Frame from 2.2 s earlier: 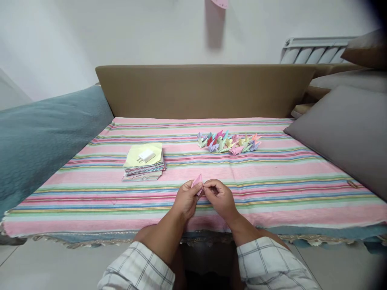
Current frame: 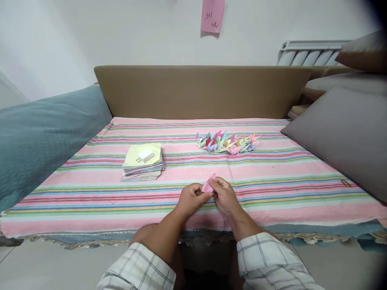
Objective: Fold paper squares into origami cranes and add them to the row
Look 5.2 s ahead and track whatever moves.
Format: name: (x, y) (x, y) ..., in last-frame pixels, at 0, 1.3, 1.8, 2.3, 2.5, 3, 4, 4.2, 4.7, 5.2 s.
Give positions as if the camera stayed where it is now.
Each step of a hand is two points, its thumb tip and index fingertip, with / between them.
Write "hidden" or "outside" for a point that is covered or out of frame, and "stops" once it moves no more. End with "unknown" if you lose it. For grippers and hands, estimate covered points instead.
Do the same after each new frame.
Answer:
left hand: (213, 194)/(207, 197) (204, 181)/(201, 182) (210, 190)/(200, 181) (201, 182)/(201, 185) (201, 182)/(202, 185) (199, 182)/(200, 188) (200, 180)/(201, 188) (199, 180)/(202, 187) (201, 179)/(203, 190) (200, 177)/(202, 191)
right hand: (210, 180)/(212, 186) (211, 180)/(208, 182) (206, 183)/(206, 184) (206, 183)/(205, 187) (206, 182)/(204, 181) (207, 181)/(205, 184) (205, 181)/(203, 185) (206, 180)/(203, 183) (206, 179)/(202, 184) (204, 180)/(203, 188)

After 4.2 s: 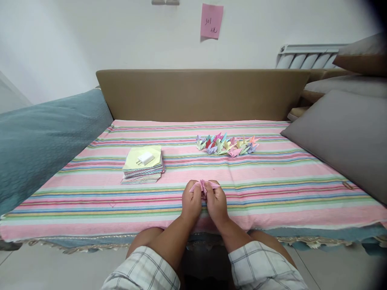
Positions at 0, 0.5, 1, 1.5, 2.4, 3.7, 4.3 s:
left hand: (199, 182)/(202, 190) (201, 182)/(203, 193) (200, 179)/(202, 193) (194, 177)/(201, 192) (192, 176)/(198, 186) (189, 175)/(194, 183) (194, 178)/(198, 185)
right hand: (207, 183)/(203, 185) (206, 182)/(203, 186) (204, 183)/(203, 190) (208, 178)/(208, 191) (213, 177)/(208, 187) (210, 180)/(213, 178) (211, 179)/(211, 179)

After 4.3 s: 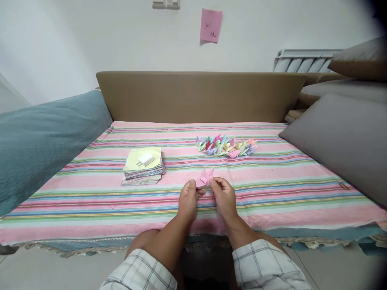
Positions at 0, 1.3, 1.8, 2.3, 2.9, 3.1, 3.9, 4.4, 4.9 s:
pink origami crane: (204, 180) hidden hidden (256, 157) stops
pale yellow paper square: (142, 158) (142, 158) (142, 158) (142, 158) (142, 158) (144, 158) (161, 154) (200, 183) (199, 187)
left hand: (195, 180)/(199, 186) (203, 181)/(205, 193) (205, 182)/(205, 195) (196, 182)/(197, 186) (151, 165)/(142, 160) (149, 166)/(142, 162) (145, 161)/(137, 156) (194, 191)/(195, 176) (197, 218)/(198, 188)

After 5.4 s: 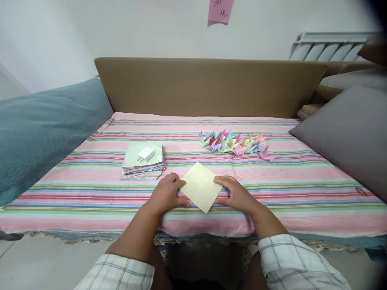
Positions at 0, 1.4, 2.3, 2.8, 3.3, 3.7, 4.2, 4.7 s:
pale yellow paper square: (201, 186) (202, 181) stops
left hand: (189, 206)/(187, 183) (186, 186)/(190, 185) (184, 184)/(178, 189) (186, 184)/(189, 178) (214, 218)/(211, 190) (212, 214)/(209, 189) (184, 189)/(179, 193) (184, 186)/(185, 180)
right hand: (215, 201)/(212, 181) (214, 198)/(213, 181) (222, 184)/(224, 189) (220, 184)/(226, 190) (218, 185)/(219, 183) (215, 192)/(210, 186) (225, 188)/(223, 187) (225, 189)/(222, 189)

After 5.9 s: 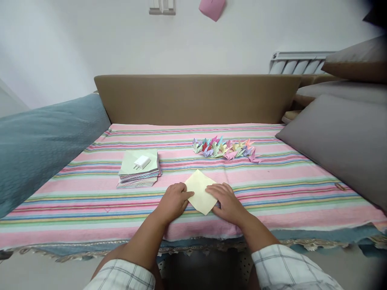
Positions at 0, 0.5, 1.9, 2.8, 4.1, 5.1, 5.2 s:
left hand: (187, 199)/(194, 196) (184, 196)/(180, 199) (202, 211)/(199, 193) (181, 194)/(181, 186) (197, 204)/(193, 194) (205, 218)/(204, 201) (209, 227)/(210, 207)
right hand: (213, 206)/(204, 193) (216, 193)/(216, 194) (214, 199)/(210, 188) (216, 191)/(214, 185) (205, 201)/(201, 196) (216, 193)/(213, 188) (217, 192)/(214, 189)

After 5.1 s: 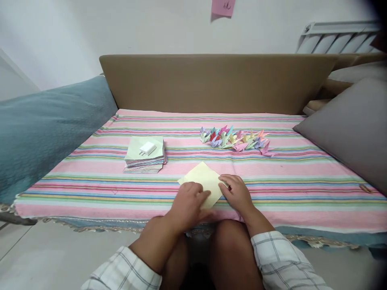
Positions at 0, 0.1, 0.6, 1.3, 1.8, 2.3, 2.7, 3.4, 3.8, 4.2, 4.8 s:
left hand: (208, 207)/(208, 191) (211, 216)/(214, 197) (185, 196)/(191, 198) (185, 194)/(188, 188) (182, 183)/(177, 181) (210, 208)/(208, 186) (186, 197)/(186, 188) (178, 185)/(181, 183) (183, 185)/(189, 182) (193, 194)/(197, 192) (190, 194)/(189, 191)
right hand: (221, 183)/(217, 179) (222, 183)/(219, 179) (227, 195)/(221, 187) (221, 192)/(214, 186) (217, 183)/(222, 188) (212, 184)/(218, 176) (224, 184)/(224, 175) (220, 187)/(219, 185) (224, 192)/(216, 191) (211, 205)/(205, 202) (225, 194)/(220, 189)

